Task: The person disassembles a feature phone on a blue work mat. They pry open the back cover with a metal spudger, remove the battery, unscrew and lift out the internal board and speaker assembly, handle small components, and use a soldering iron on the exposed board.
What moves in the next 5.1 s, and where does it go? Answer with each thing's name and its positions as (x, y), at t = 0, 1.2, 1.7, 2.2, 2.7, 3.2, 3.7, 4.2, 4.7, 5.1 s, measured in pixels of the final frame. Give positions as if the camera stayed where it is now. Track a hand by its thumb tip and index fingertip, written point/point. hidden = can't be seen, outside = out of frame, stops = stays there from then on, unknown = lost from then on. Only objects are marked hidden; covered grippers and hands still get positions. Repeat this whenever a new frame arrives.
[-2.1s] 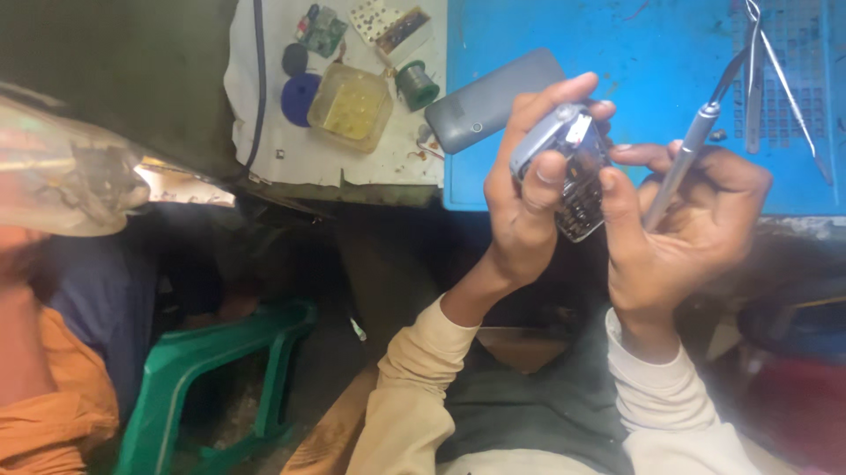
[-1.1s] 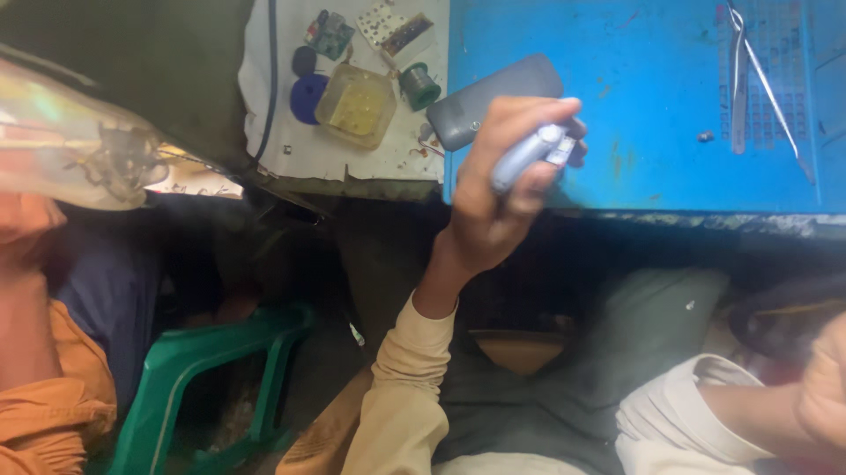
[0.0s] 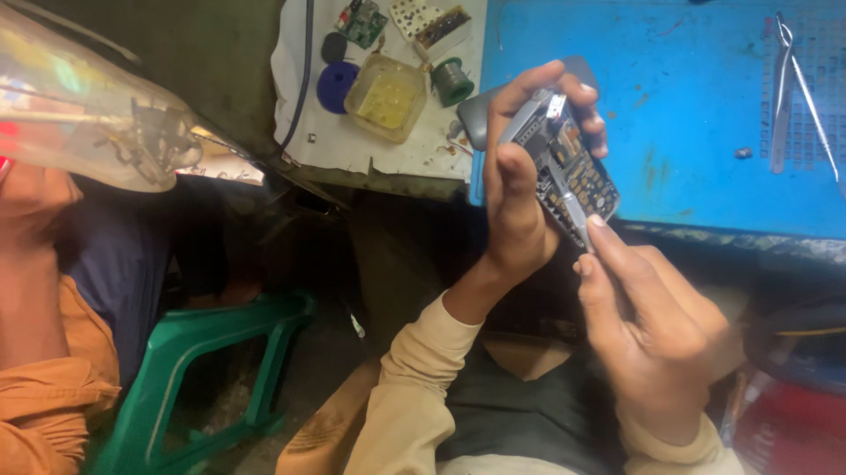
grey phone housing frame: (560, 169) (569, 154) (569, 152) (552, 150) (526, 158) (534, 170) (536, 174) (527, 192) (551, 186) (509, 165)
phone circuit board with speaker: (571, 174) (587, 155) (585, 154) (566, 155) (539, 166) (545, 177) (547, 183) (546, 202) (570, 195) (522, 175)
metal scalpel-style pry tool: (584, 231) (563, 229) (553, 224) (541, 241) (709, 361) (740, 315) (723, 345) (707, 353) (663, 327) (722, 268)
left hand: (503, 162)/(553, 93) (547, 157)/(515, 122) (515, 182)/(509, 108) (469, 155)/(492, 102) (403, 138)/(466, 101) (402, 128)/(473, 101) (402, 166)/(483, 102) (418, 233)/(499, 128) (490, 223)/(557, 127) (374, 155)/(456, 95)
right hand: (587, 259)/(597, 219) (560, 245)/(578, 208) (550, 246)/(569, 210) (541, 263)/(549, 225) (749, 372)/(710, 328) (753, 307)/(720, 269) (693, 342)/(674, 312) (667, 334)/(696, 307) (631, 303)/(645, 281) (700, 264)/(695, 249)

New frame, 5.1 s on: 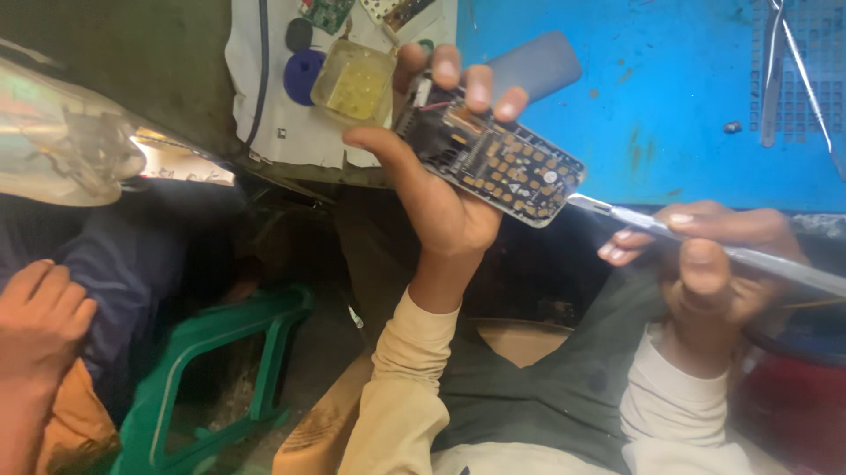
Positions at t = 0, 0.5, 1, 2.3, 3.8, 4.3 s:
grey phone housing frame: (492, 150) (513, 146) (505, 148) (514, 142) (547, 146) (522, 148)
phone circuit board with speaker: (505, 161) (520, 155) (514, 157) (520, 153) (739, 100) (658, 132)
metal scalpel-style pry tool: (714, 247) (678, 240) (716, 277) (624, 79) (629, 91) (629, 91)
left hand: (351, 148)/(432, 80) (373, 114)/(443, 79) (368, 128)/(449, 90) (410, 86)/(478, 68) (462, 84)/(516, 51) (451, 80)/(488, 51)
right hand: (691, 243)/(686, 227) (678, 246)/(678, 225) (682, 264)/(701, 237) (638, 91)/(615, 55) (777, 155)/(793, 127) (649, 184)/(667, 152)

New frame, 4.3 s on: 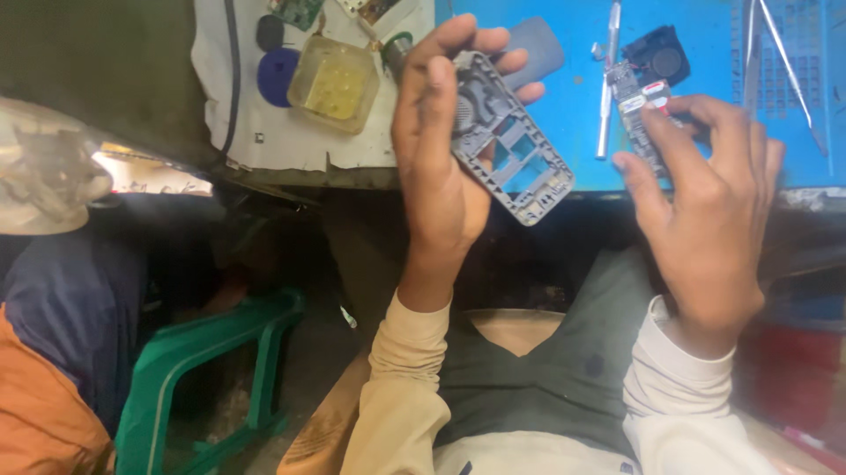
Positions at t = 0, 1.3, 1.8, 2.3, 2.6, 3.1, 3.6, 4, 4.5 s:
grey phone housing frame: (509, 139) (475, 146) (502, 136) (479, 87) (511, 78) (542, 103) (686, 60) (661, 70) (694, 100)
metal scalpel-style pry tool: (608, 79) (620, 113) (796, 84) hidden hidden hidden hidden hidden hidden
left hand: (433, 73)/(468, 41) (371, 79)/(450, 71) (422, 74)/(446, 41) (401, 75)/(407, 32) (430, 63)/(447, 9) (453, 79)/(479, 18) (611, 158)/(614, 107) (596, 166)/(612, 113) (610, 180)/(610, 144)
right hand: (635, 168)/(651, 135) (659, 162)/(673, 141) (815, 68)/(835, 38) unknown

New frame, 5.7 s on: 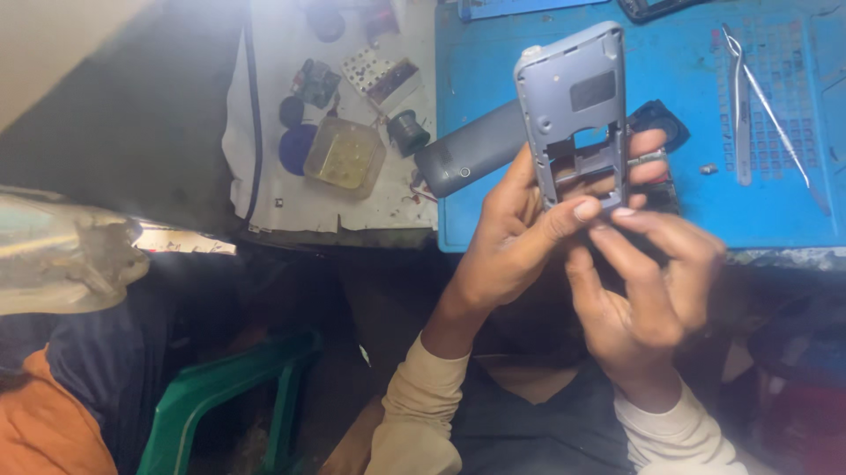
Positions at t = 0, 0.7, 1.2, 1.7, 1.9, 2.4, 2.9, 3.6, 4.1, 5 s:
grey phone housing frame: (576, 125) (798, 40) hidden hidden hidden hidden hidden hidden hidden hidden
phone circuit board with speaker: (648, 161) (648, 161) (648, 161) (648, 161) (648, 161) (621, 181) (616, 184) (612, 193) (612, 193) (627, 188)
left hand: (592, 200)/(595, 129) (580, 206)/(588, 122) (599, 196)/(612, 133) (583, 195)/(595, 141) (583, 188)/(585, 136) (602, 254)/(594, 194) (602, 262)/(599, 203) (610, 258)/(606, 207) (607, 254)/(603, 205) (613, 220)/(567, 124)
right hand: (574, 242)/(598, 228) (748, 119)/(808, 77) outside unknown

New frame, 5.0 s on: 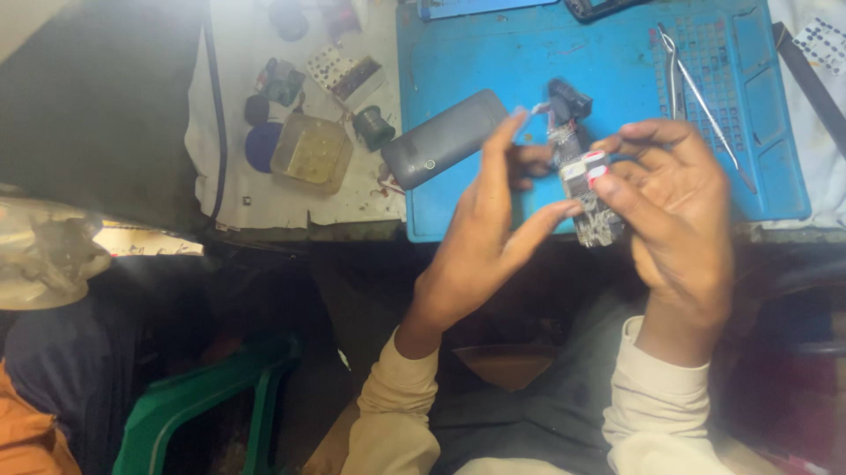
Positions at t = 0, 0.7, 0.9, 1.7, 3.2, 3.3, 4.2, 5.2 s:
left hand: (574, 208)/(527, 118) (579, 203)/(576, 185) (572, 204)/(571, 174) (564, 200)/(567, 174) (573, 214)/(574, 198) (575, 209)/(575, 193) (569, 205)/(571, 196) (551, 200)/(548, 173)
right hand: (600, 181)/(627, 128) (602, 183)/(597, 172) (601, 187)/(593, 170) (594, 201)/(592, 171) (590, 208)/(600, 194) (591, 208)/(601, 194) (591, 207)/(597, 189) (593, 200)/(603, 177)

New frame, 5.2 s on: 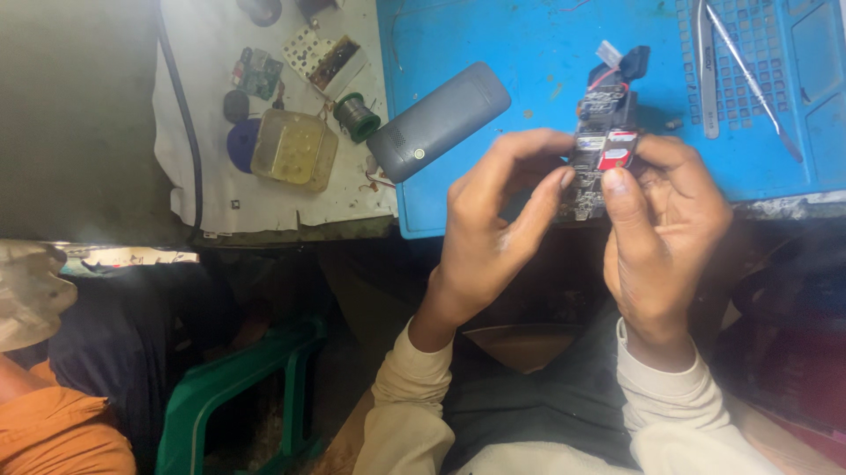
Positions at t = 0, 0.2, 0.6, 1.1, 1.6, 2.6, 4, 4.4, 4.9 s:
phone circuit board with speaker: (603, 149) (598, 153) (588, 157) (588, 160) (593, 153) (629, 141) (602, 152) (621, 145) (626, 146)
left hand: (562, 179)/(557, 150) (569, 181)/(548, 156) (576, 177)/(580, 162) (587, 191)/(583, 165) (590, 185)/(585, 167) (586, 187)/(600, 147) (576, 176)/(591, 144) (591, 180)/(597, 152) (596, 183)/(600, 155)
right hand: (609, 176)/(621, 149) (609, 181)/(614, 137) (606, 184)/(617, 142) (608, 185)/(614, 163) (615, 180)/(609, 168) (620, 165)/(619, 133) (640, 162)/(633, 151) (645, 162)/(646, 162) (651, 162)/(653, 160)

